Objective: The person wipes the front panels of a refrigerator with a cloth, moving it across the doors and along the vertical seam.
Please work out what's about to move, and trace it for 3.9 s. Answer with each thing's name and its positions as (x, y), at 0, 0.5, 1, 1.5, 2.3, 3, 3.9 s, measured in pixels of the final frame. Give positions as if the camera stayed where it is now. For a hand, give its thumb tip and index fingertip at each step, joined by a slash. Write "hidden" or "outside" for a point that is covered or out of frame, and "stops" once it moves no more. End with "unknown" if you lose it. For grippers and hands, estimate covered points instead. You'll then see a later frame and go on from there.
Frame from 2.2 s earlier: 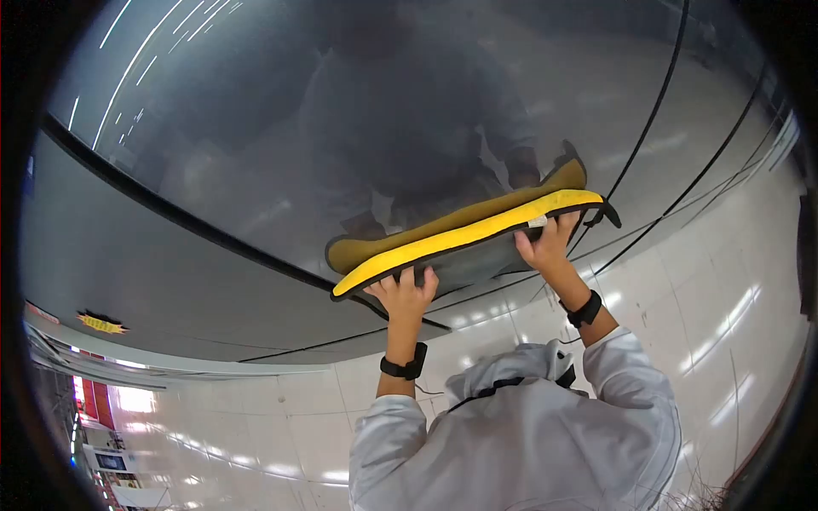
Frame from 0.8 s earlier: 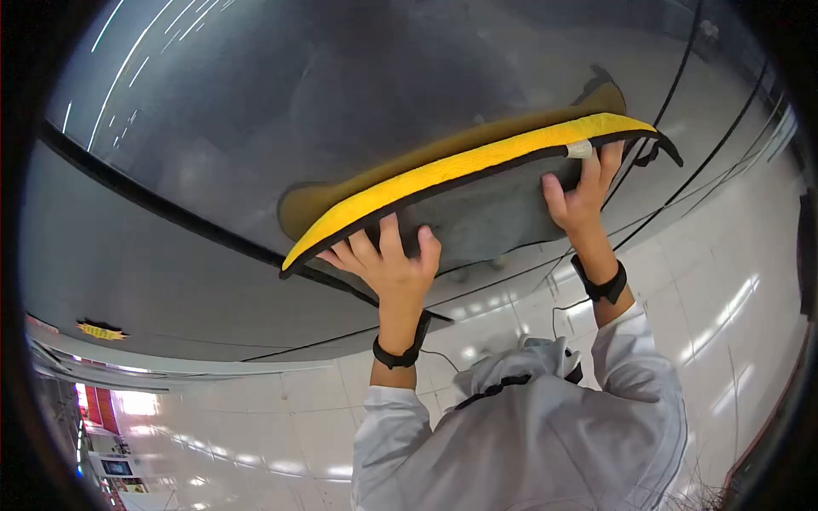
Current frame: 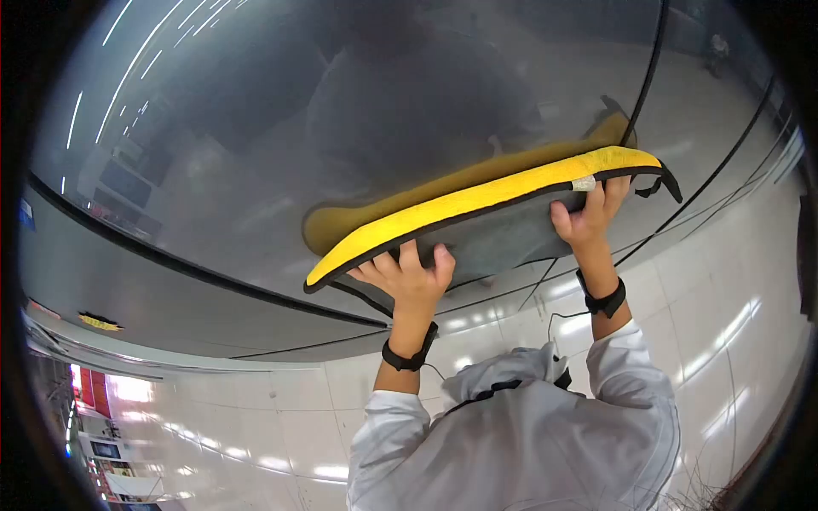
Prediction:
yellow and gray cleaning cloth: (492, 217) (492, 223) (494, 225) (507, 221) (507, 206) (469, 238) (441, 227)
left hand: (438, 247)/(405, 228) (451, 243)/(432, 229) (452, 244)/(432, 234) (461, 242)/(433, 226) (458, 228)/(438, 210) (429, 261)/(400, 251) (396, 249)/(369, 233)
right hand: (552, 203)/(588, 168) (548, 207)/(574, 176) (548, 206)/(578, 172) (553, 207)/(578, 174) (552, 193)/(582, 165) (508, 223)/(522, 201) (496, 213)/(525, 183)

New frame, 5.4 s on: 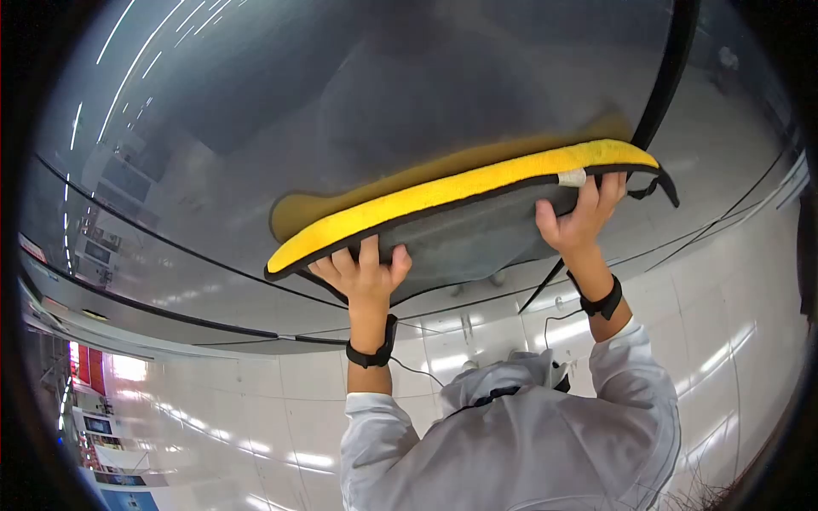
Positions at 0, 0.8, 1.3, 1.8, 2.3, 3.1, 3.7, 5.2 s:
yellow and gray cleaning cloth: (468, 216) (493, 236) (509, 189) (507, 241) (522, 210) (531, 218) (510, 251) (356, 264)
left hand: (400, 246)/(366, 222) (451, 249)/(432, 229) (439, 211)/(401, 181) (466, 249)/(440, 230) (485, 214)/(451, 191) (493, 222)/(470, 203) (474, 253)/(459, 238) (312, 282)/(279, 274)
right hand: (542, 199)/(585, 166) (548, 227)/(593, 194) (569, 171)/(630, 124) (548, 229)/(582, 189) (557, 191)/(598, 138) (560, 193)/(603, 140) (547, 231)/(571, 197) (385, 250)/(390, 220)

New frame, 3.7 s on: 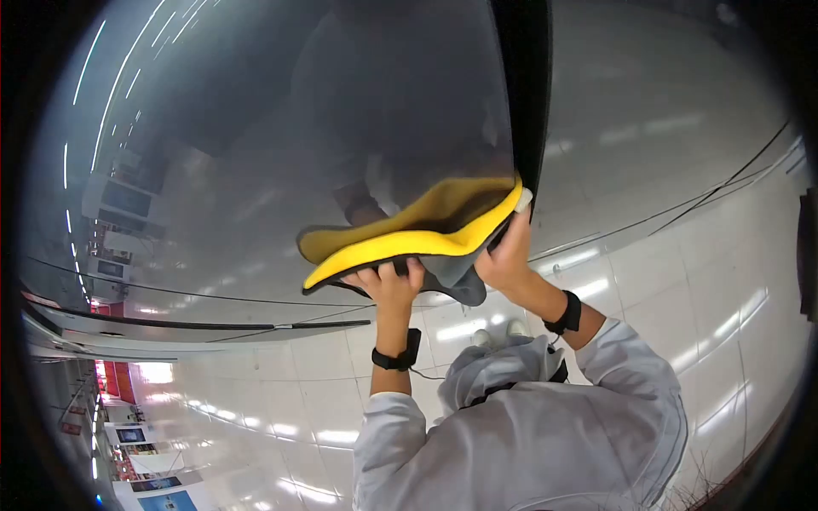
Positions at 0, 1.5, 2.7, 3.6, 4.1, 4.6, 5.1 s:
yellow and gray cleaning cloth: (437, 255) (297, 279) (403, 245) (582, 184) (578, 180) (594, 175) (585, 176)
left hand: (408, 256)/(383, 247) (273, 292)/(246, 288) (370, 253)/(332, 243) (514, 208)/(490, 189) (519, 205)/(496, 187) (531, 196)/(514, 177) (518, 201)/(494, 181)
right hand: (478, 231)/(504, 191) (314, 266)/(304, 245) (450, 197)/(494, 147) (629, 169)/(663, 130) (628, 166)/(666, 132) (641, 160)/(672, 127) (628, 162)/(663, 130)

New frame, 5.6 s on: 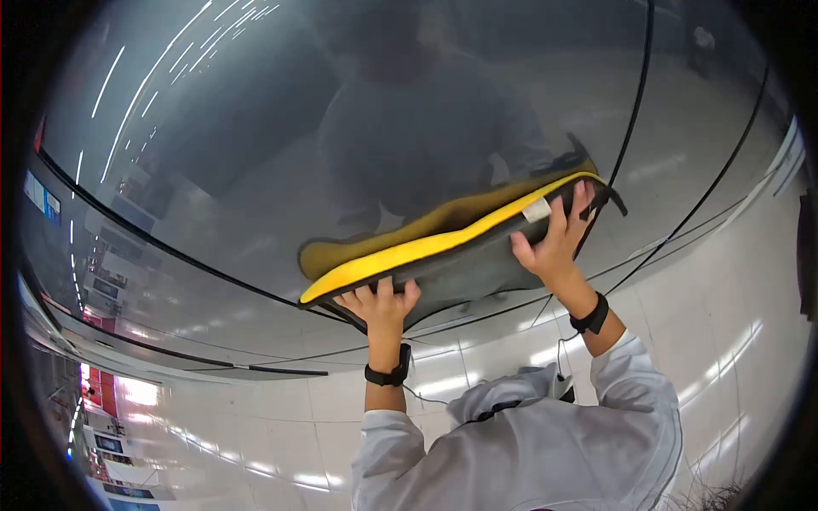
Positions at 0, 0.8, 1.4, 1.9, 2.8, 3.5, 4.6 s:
yellow and gray cleaning cloth: (460, 254) (420, 278) (459, 261) (459, 236) (428, 276) (437, 269) (439, 276)
left hand: (408, 277)/(382, 264) (367, 296)/(333, 284) (414, 282)/(385, 270) (404, 264)/(369, 238) (381, 301)/(343, 292) (436, 277)/(404, 255) (437, 284)/(430, 269)
right hand: (515, 228)/(556, 190) (464, 265)/(479, 232) (512, 241)/(548, 199) (532, 215)/(591, 166) (481, 259)/(500, 226) (457, 276)/(465, 242) (444, 278)/(438, 258)

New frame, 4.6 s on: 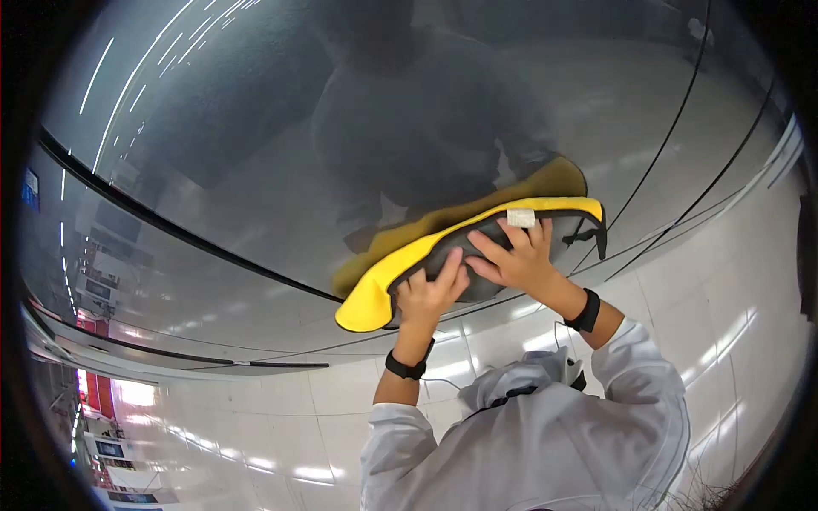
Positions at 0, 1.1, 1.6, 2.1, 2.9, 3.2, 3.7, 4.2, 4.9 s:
yellow and gray cleaning cloth: (467, 255) (469, 264) (508, 224) (466, 256) (509, 215) (522, 257) (540, 223) (497, 215) (454, 289)
left hand: (461, 266)/(456, 248) (463, 271)/(458, 259) (537, 225)/(548, 194) (462, 263)/(454, 244) (506, 227)/(507, 196) (518, 268)/(528, 254) (534, 233)/(544, 212) (484, 232)/(475, 202) (447, 292)/(444, 280)
right hand: (472, 258)/(469, 235) (475, 267)/(477, 248) (556, 206)/(594, 153) (476, 254)/(480, 228) (522, 211)/(540, 170) (535, 255)/(548, 234) (553, 219)/(571, 186) (507, 214)/(521, 170) (468, 285)/(465, 268)

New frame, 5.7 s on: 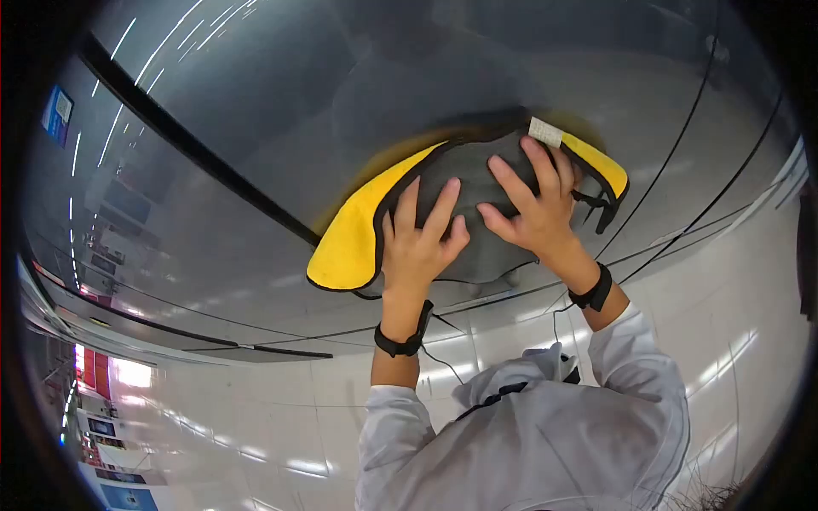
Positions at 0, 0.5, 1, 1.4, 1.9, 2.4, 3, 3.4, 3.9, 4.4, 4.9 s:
yellow and gray cleaning cloth: (468, 204) (517, 170) (555, 213) (559, 224) (548, 240) (535, 244) (498, 251) (550, 221) (581, 187) (564, 202) (513, 221)
left hand: (457, 216)/(454, 185) (497, 186)/(489, 146) (545, 224)/(550, 199) (548, 232)/(554, 212) (537, 253)/(543, 234) (520, 256)/(529, 237) (482, 266)/(468, 247) (540, 233)/(546, 222) (574, 191)/(571, 156) (557, 207)/(555, 176) (485, 229)/(459, 207)
right hand: (487, 202)/(491, 164) (537, 170)/(546, 124) (568, 214)/(582, 185) (568, 226)/(578, 203) (560, 240)/(570, 219) (551, 239)/(562, 216) (510, 251)/(505, 234) (566, 220)/(577, 198) (597, 189)/(617, 162) (578, 203)/(598, 173) (517, 224)/(520, 201)

